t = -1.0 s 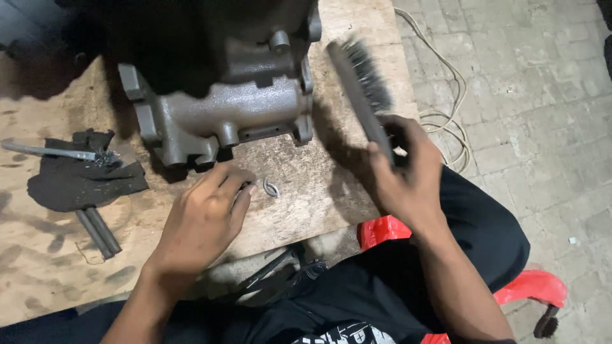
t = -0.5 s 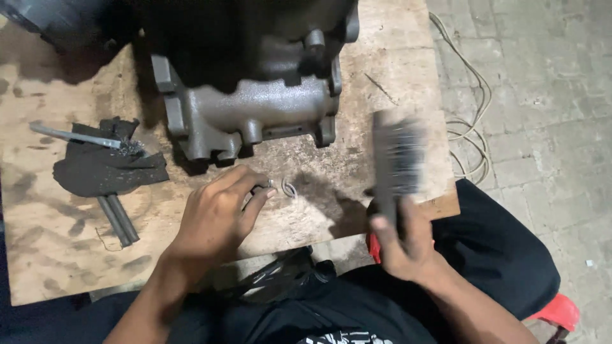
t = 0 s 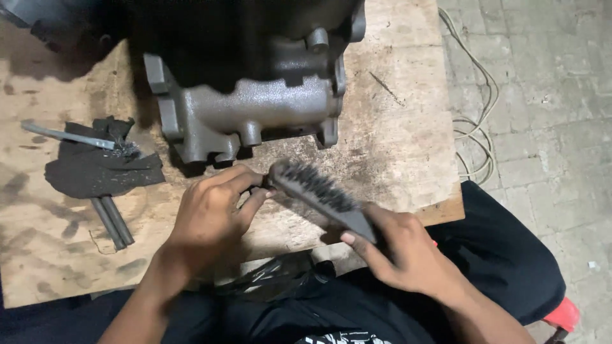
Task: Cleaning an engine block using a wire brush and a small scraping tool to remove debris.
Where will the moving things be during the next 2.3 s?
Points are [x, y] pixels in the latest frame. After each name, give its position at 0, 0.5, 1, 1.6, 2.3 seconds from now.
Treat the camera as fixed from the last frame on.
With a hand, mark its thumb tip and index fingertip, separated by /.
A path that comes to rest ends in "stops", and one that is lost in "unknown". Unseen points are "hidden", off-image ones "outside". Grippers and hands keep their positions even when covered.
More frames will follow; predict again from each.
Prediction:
large dark wire brush: [323, 201] [326, 200] [332, 198] [315, 206] [310, 207]
right hand: [348, 238]/[350, 220] [344, 241]/[345, 217] [348, 239]/[355, 221] [342, 241]/[350, 212] [336, 242]/[344, 209]

